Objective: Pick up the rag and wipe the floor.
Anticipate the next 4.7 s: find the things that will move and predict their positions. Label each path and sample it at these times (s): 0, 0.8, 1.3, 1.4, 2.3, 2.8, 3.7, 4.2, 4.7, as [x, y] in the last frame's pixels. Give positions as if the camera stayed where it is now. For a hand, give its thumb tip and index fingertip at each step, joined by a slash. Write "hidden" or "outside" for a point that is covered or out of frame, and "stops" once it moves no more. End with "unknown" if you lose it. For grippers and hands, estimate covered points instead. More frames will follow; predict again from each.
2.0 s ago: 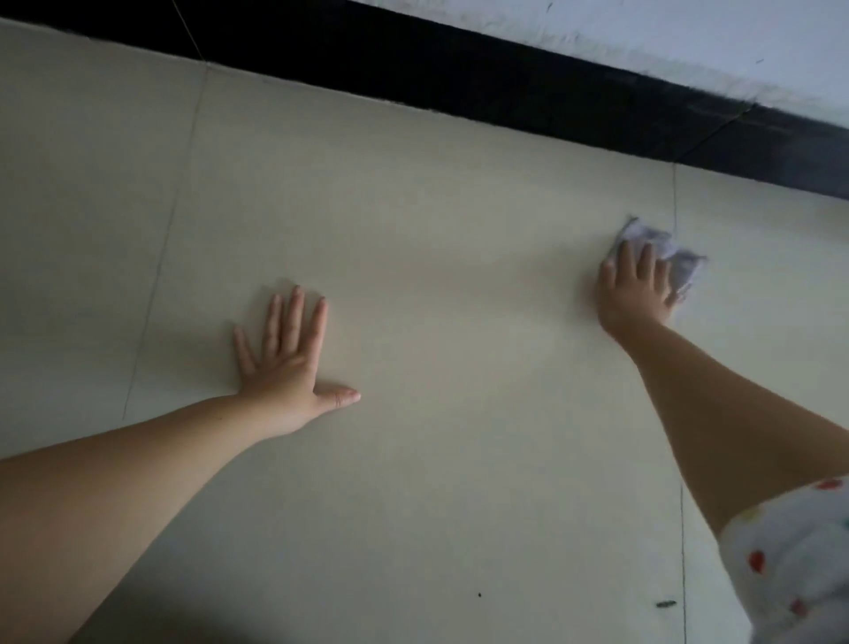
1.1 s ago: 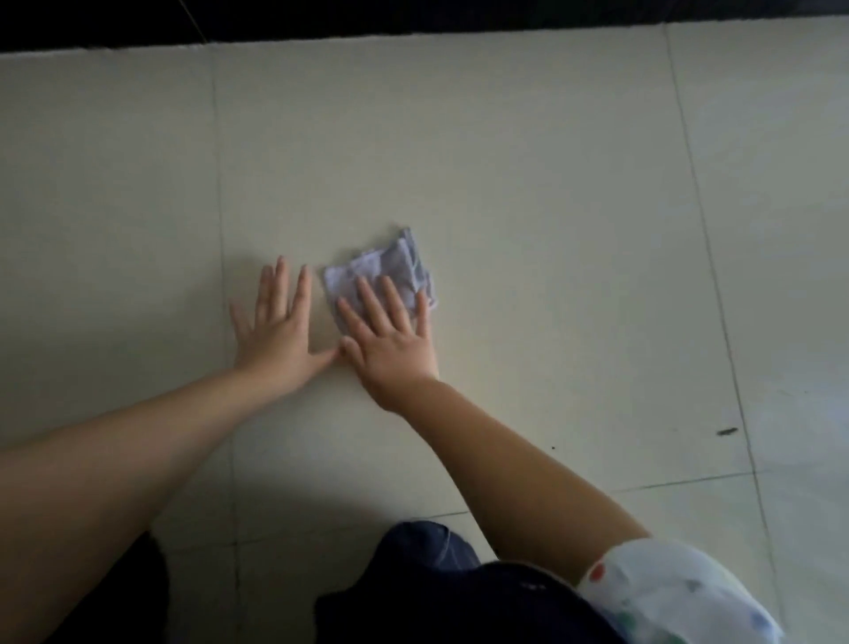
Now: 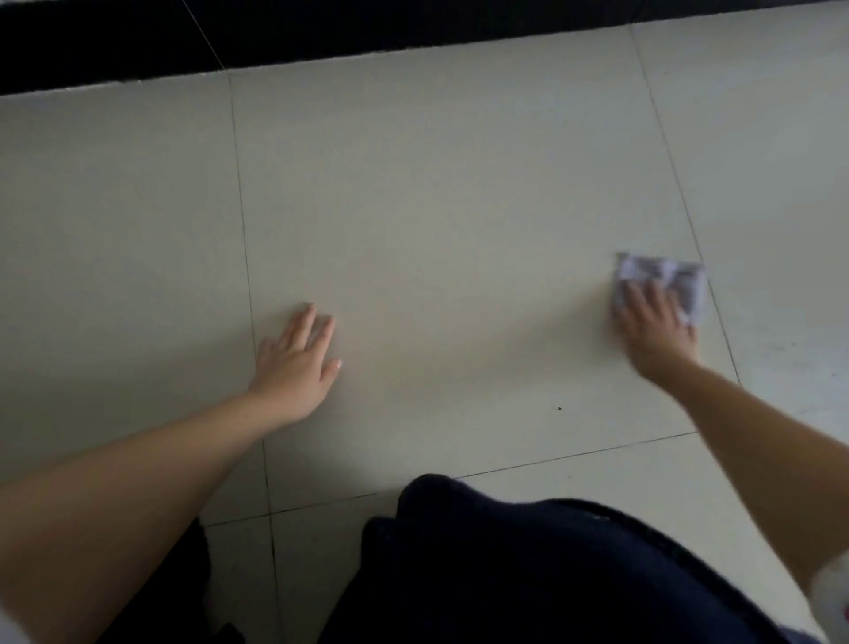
small lavender-gray rag: [658, 289] [691, 271] [614, 287] [677, 278] [719, 199] [619, 216] [815, 47] [680, 81] [676, 98]
left hand: [338, 354]/[329, 312] [368, 305]/[360, 265] [528, 154]/[520, 122] [562, 185]/[563, 146] [557, 236]/[557, 161] [561, 230]/[558, 153] [644, 212]/[583, 154] [639, 216]/[578, 159] [645, 212]/[592, 151]
right hand: [626, 318]/[630, 289] [645, 281]/[659, 258] [561, 308]/[583, 276] [627, 292]/[649, 265] [678, 220]/[687, 191] [622, 254]/[590, 232] [784, 58]/[801, 44] [664, 101]/[643, 78] [658, 119]/[640, 92]

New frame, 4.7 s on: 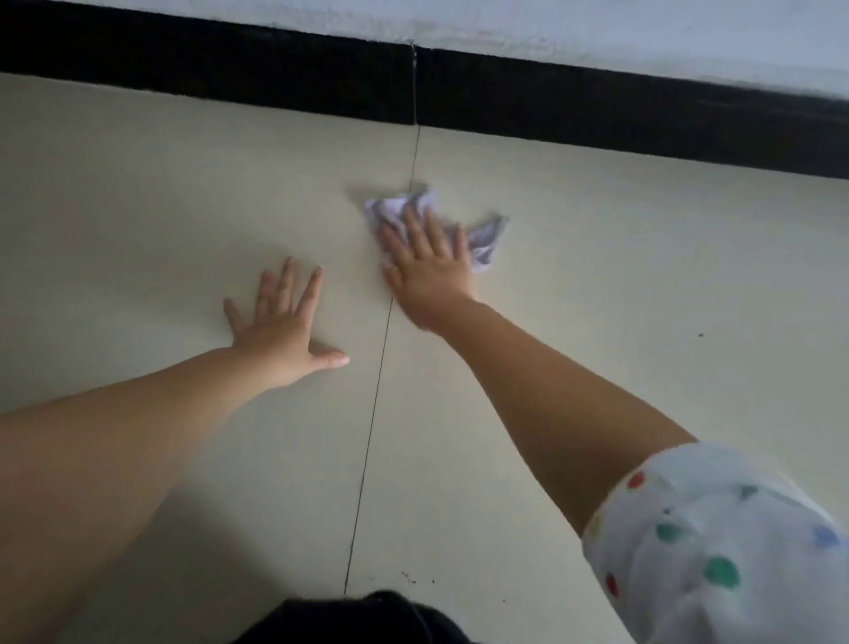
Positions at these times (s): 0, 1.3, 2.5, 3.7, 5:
small lavender-gray rag: [431, 231] [634, 364] [704, 497] [558, 461] [615, 319]
left hand: [351, 355]/[312, 265] [361, 382]/[347, 313] [427, 427]/[438, 368] [533, 320]/[518, 251] [530, 359]/[516, 253]
right hand: [390, 252]/[394, 211] [578, 354]/[613, 326] [657, 499]/[668, 462] [495, 493]/[509, 447] [557, 332]/[572, 306]

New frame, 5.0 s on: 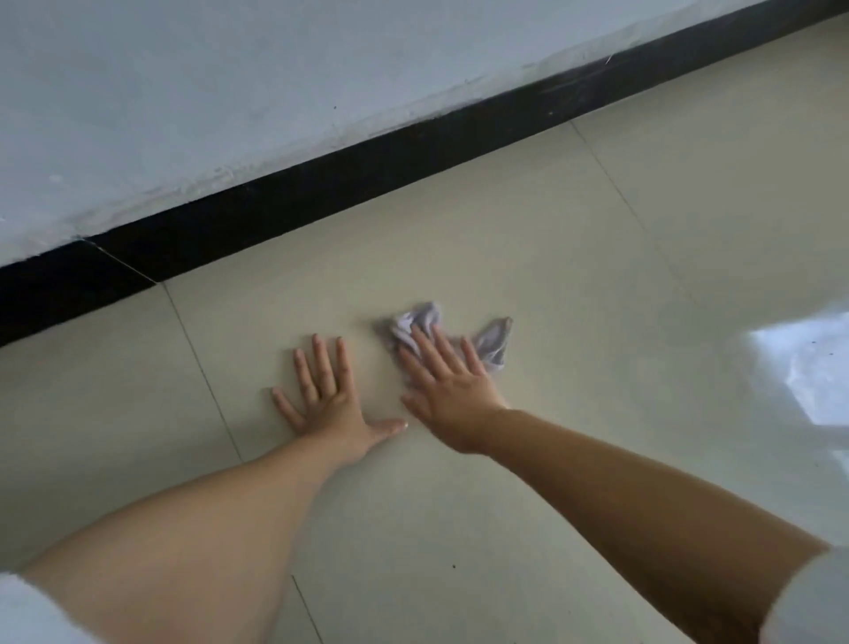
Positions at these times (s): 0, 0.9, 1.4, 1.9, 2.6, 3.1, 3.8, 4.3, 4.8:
small lavender-gray rag: [447, 341] [357, 337] [495, 221] [599, 162] [698, 134] [606, 183] [731, 210] [651, 299] [676, 324]
left hand: [406, 420]/[334, 338] [393, 408]/[300, 371] [458, 364]/[374, 359] [454, 367]/[369, 363] [594, 317]/[533, 262] [598, 316]/[544, 255] [589, 330]/[546, 266] [586, 352]/[544, 297] [590, 364]/[544, 297]
right hand: [409, 388]/[411, 348] [343, 381]/[311, 353] [453, 250]/[458, 214] [578, 182]/[567, 156] [673, 138]/[668, 121] [600, 207]/[577, 184] [706, 220]/[698, 197] [659, 329]/[620, 306] [656, 354]/[637, 322]

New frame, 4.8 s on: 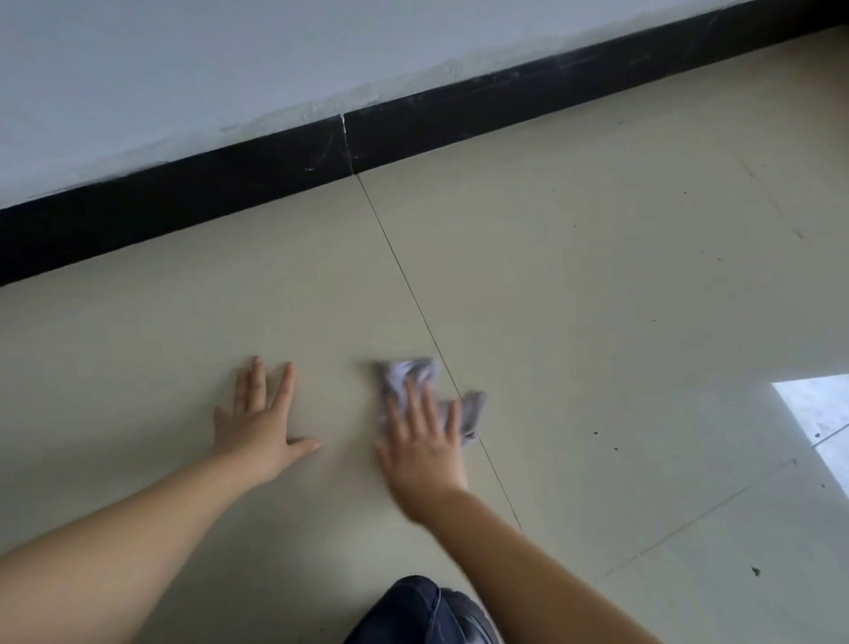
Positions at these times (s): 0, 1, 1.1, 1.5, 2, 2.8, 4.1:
small lavender-gray rag: [427, 398] [512, 368] [555, 348] [338, 498] [357, 306] [513, 165] [320, 275]
left hand: [323, 437]/[285, 359] [255, 475]/[217, 404] [242, 465]/[207, 405] [237, 450]/[196, 403] [321, 398]/[266, 321] [326, 404]/[261, 323] [79, 496]/[66, 460]
right hand: [378, 434]/[394, 392] [484, 383]/[486, 343] [510, 350]/[529, 321] [344, 551]/[324, 526] [344, 344]/[333, 312] [480, 171]/[499, 157] [280, 303]/[288, 264]

